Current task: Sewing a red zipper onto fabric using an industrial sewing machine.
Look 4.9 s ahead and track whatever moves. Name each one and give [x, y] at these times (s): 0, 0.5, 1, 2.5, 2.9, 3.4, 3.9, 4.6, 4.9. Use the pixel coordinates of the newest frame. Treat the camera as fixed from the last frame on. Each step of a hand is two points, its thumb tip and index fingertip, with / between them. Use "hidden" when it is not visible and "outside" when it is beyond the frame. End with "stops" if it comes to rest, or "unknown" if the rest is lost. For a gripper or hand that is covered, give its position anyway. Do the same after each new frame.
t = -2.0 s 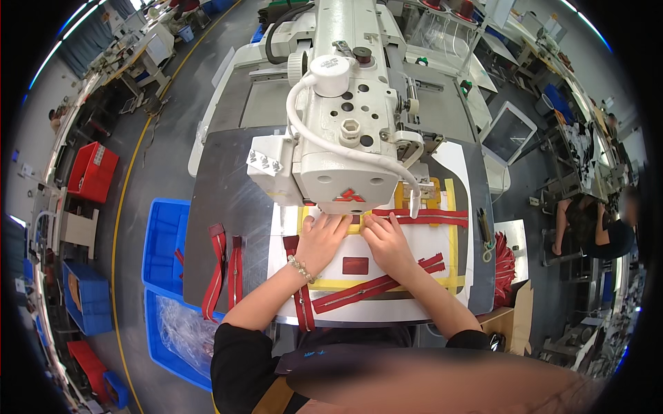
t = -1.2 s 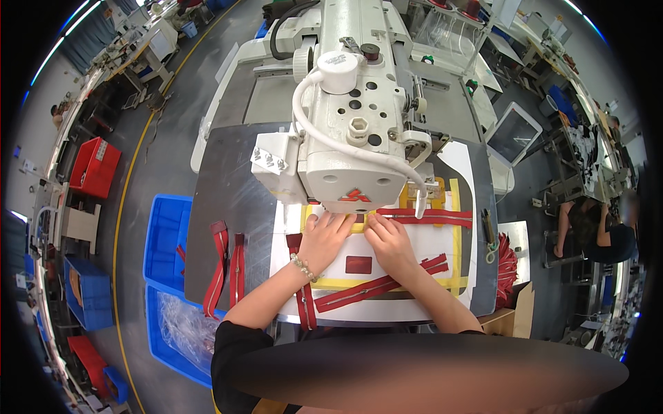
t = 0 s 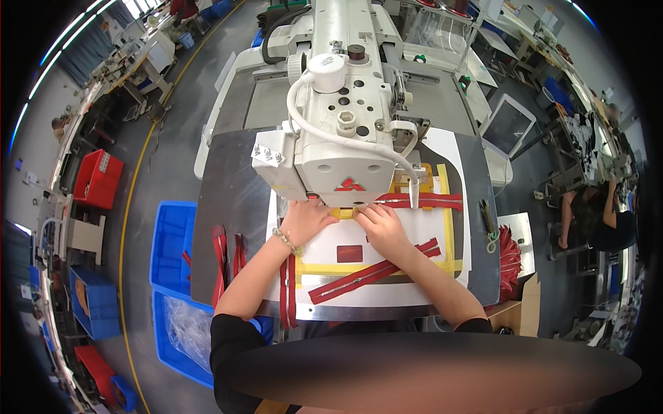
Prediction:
red zipper with leather end tab: [411, 201] [417, 195] [418, 196] [419, 211] [420, 212] [418, 212] [442, 242] [395, 265] [376, 283]
left hand: [333, 220]/[331, 208] [343, 216]/[337, 196] [341, 217]/[334, 205] [345, 232]/[332, 208] [345, 233]/[334, 215] [344, 233]/[335, 215] [345, 237]/[338, 223] [349, 250]/[359, 244] [337, 238]/[339, 242]
right hand: [368, 226]/[360, 217] [374, 219]/[367, 212] [373, 218]/[366, 211] [380, 208]/[389, 199] [369, 210]/[379, 206] [357, 208]/[362, 206] [384, 231]/[394, 233] [360, 262]/[367, 265] [352, 251]/[347, 262]

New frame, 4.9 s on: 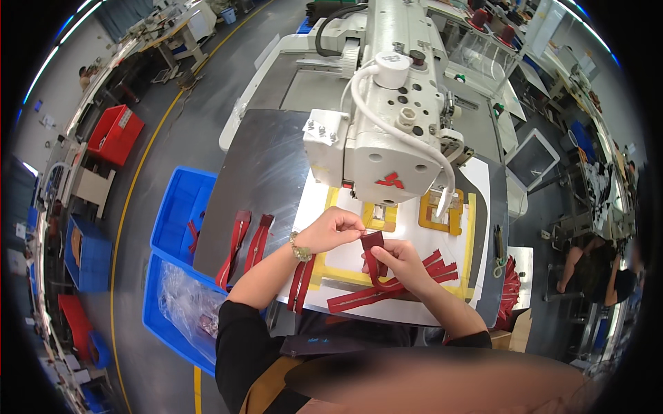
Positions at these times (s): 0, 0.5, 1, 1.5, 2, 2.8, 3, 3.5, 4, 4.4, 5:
red zipper with leather end tab: [390, 285] [388, 285] [389, 282] [385, 279] [393, 267] [363, 277] [353, 276] [361, 276] [368, 275] [367, 275] [357, 276]
left hand: [359, 234]/[361, 239] [369, 233]/[347, 240] [367, 226]/[344, 232] [364, 225]/[342, 232] [362, 217]/[340, 226] [363, 225]/[342, 233] [362, 226]/[341, 234] [362, 226]/[351, 237] [361, 226]/[364, 236] [361, 226]/[363, 236] [361, 225]/[350, 240]
right hand: [372, 249]/[364, 260] [368, 248]/[361, 254] [368, 251]/[362, 257] [366, 256]/[361, 262] [404, 278]/[407, 284] [356, 332]/[350, 329] [348, 343]/[341, 325] [373, 268]/[375, 261] [368, 249]/[370, 242] [367, 248]/[372, 244] [374, 231]/[364, 239]

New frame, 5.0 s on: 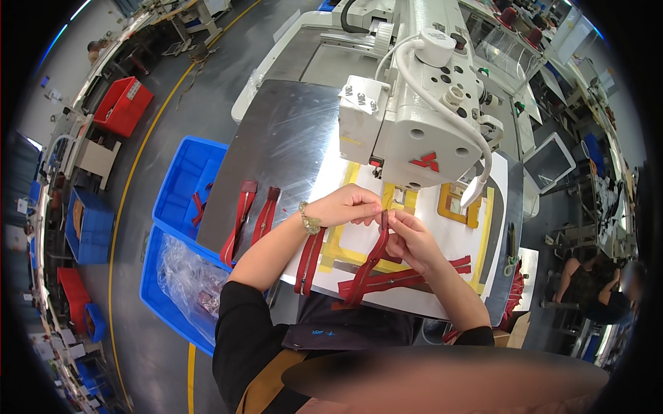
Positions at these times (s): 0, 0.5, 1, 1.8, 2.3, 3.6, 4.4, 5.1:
red zipper with leather end tab: [372, 261] [376, 262] [376, 261] [371, 261] [370, 263] [363, 258] [351, 267] [351, 267]
left hand: [382, 207]/[368, 222] [379, 207]/[363, 221] [379, 216]/[361, 218] [380, 215]/[361, 215] [380, 217]/[361, 216] [375, 213]/[361, 212] [374, 206]/[365, 200] [379, 217]/[388, 213]
right hand: [393, 215]/[382, 223] [393, 214]/[385, 224] [390, 219]/[390, 225] [376, 236]/[384, 241] [375, 235]/[384, 243] [394, 265]/[402, 246] [396, 262]/[401, 244] [395, 253]/[396, 242]

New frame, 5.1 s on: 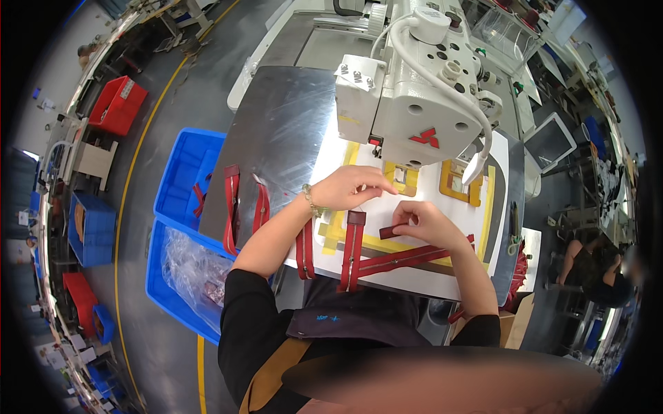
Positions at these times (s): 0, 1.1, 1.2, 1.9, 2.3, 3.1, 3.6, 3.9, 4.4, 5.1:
small dark red leather patch: [393, 232] [393, 185] [391, 183] stops
left hand: [381, 197]/[390, 193] [385, 199]/[392, 193] [387, 199]/[389, 191] [382, 189]/[373, 190] [384, 188]/[371, 190] [382, 190]/[371, 189] [385, 190]/[375, 189] [384, 191]/[377, 193] [386, 192]/[376, 193] [385, 190]/[384, 190]
right hand: [399, 234]/[399, 222] [397, 188]/[398, 188] [395, 189]/[397, 189] [390, 193]/[391, 183] [389, 192]/[389, 187] stops

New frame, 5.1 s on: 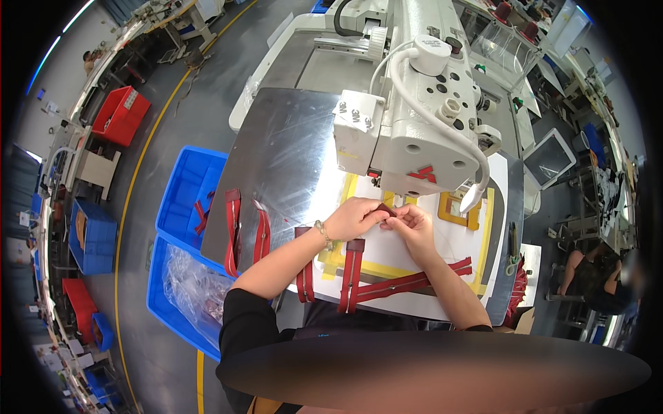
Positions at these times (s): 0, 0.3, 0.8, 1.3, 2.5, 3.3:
left hand: [384, 216]/[383, 215] [384, 216]/[382, 216] [384, 214]/[384, 215] [384, 216]/[385, 219] [380, 217]/[375, 220] [382, 223]/[370, 224]

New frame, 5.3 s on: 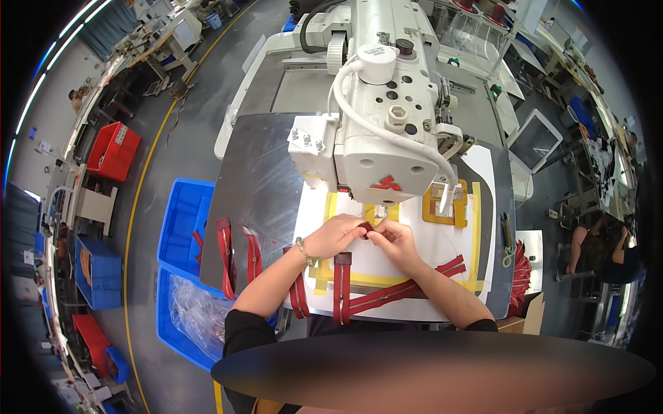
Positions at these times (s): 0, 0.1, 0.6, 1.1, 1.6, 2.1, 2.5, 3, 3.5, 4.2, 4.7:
small dark red leather patch: [367, 228] [366, 227] [370, 231] [381, 211] stops
left hand: [364, 231]/[363, 234] [362, 233]/[363, 234] [363, 239]/[360, 240] [369, 240]/[370, 214] [369, 233]/[376, 213] [369, 231]/[375, 216] [368, 232]/[374, 215] [362, 225]/[364, 215] [358, 227]/[361, 221] [357, 233]/[360, 229] [355, 226]/[357, 222]
right hand: [369, 235]/[372, 239] [368, 235]/[372, 238] [372, 238]/[379, 242] [382, 207]/[389, 216] [380, 206]/[386, 216] [389, 215]/[396, 217] [400, 227]/[393, 216] [401, 228]/[391, 215] [398, 230]/[390, 218] [523, 323]/[524, 321] [505, 302]/[511, 292]

